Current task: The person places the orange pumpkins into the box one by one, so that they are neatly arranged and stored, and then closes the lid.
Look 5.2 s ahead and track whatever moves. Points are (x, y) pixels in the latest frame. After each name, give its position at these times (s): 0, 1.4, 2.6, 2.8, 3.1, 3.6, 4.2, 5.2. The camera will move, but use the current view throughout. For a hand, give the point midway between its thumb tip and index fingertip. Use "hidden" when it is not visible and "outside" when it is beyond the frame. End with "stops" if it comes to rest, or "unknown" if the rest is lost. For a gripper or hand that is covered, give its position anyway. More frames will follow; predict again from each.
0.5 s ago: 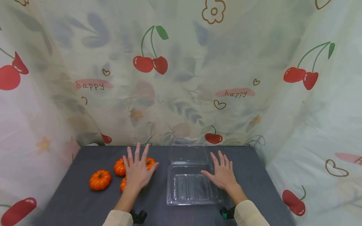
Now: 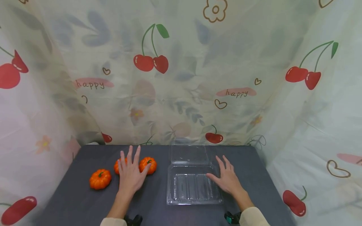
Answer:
small orange pumpkin: (129, 184) (129, 184) (133, 184) (133, 180) (134, 176) (138, 173) (144, 170) (173, 160)
left hand: (147, 154) (129, 168) (136, 174) (136, 171) (139, 169) (145, 168) (152, 160) (174, 155)

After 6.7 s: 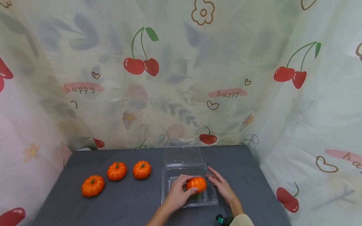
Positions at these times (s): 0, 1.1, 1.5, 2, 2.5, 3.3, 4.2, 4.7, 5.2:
small orange pumpkin: (197, 185) (198, 190) (201, 191) (199, 193) (202, 193) (198, 193) stops
left hand: (197, 180) (200, 185) (200, 184) (201, 184) (202, 184) (200, 180) (185, 164) (175, 159) (163, 156)

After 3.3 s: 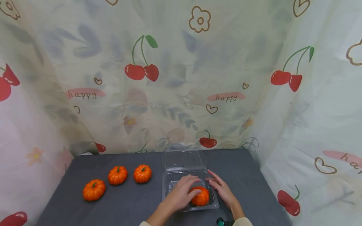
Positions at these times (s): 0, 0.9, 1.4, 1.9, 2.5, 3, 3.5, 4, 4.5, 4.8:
small orange pumpkin: (143, 174) (143, 174) (143, 174) (143, 174) (143, 174) (143, 174) (145, 172) (147, 165) (153, 161) (155, 160)
left hand: (201, 183) (185, 166) (175, 162) (164, 159) (150, 159) (147, 162) (150, 165) (152, 159) (158, 158) (160, 157)

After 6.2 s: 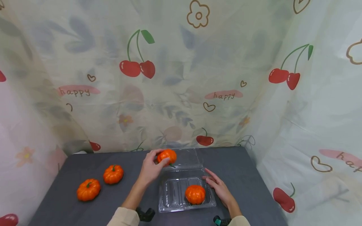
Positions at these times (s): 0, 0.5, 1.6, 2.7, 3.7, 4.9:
small orange pumpkin: (167, 157) (178, 164) (189, 175) (196, 177) stops
left hand: (168, 153) (178, 160) (189, 171) (192, 172) (193, 164) unknown

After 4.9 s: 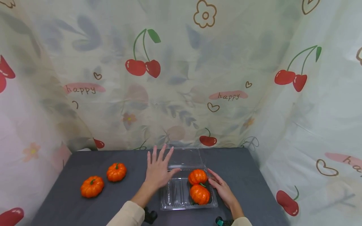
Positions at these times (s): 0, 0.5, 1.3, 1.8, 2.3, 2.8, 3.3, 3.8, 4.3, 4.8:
small orange pumpkin: (116, 172) (116, 172) (116, 172) (116, 172) (116, 172) (117, 171) (121, 169) (124, 165) (128, 165) (131, 163)

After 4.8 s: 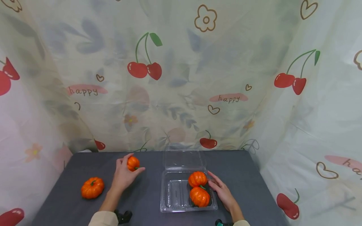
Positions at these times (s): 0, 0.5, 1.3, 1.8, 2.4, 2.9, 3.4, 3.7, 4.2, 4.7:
small orange pumpkin: (132, 164) (134, 163) (147, 163) (154, 164) (163, 169) (172, 179) (176, 186) (179, 189) (180, 194) (180, 198)
left hand: (140, 158) (137, 154) (151, 157) (157, 158) (165, 164) (172, 173) (178, 181) (180, 184) (181, 189) (181, 190)

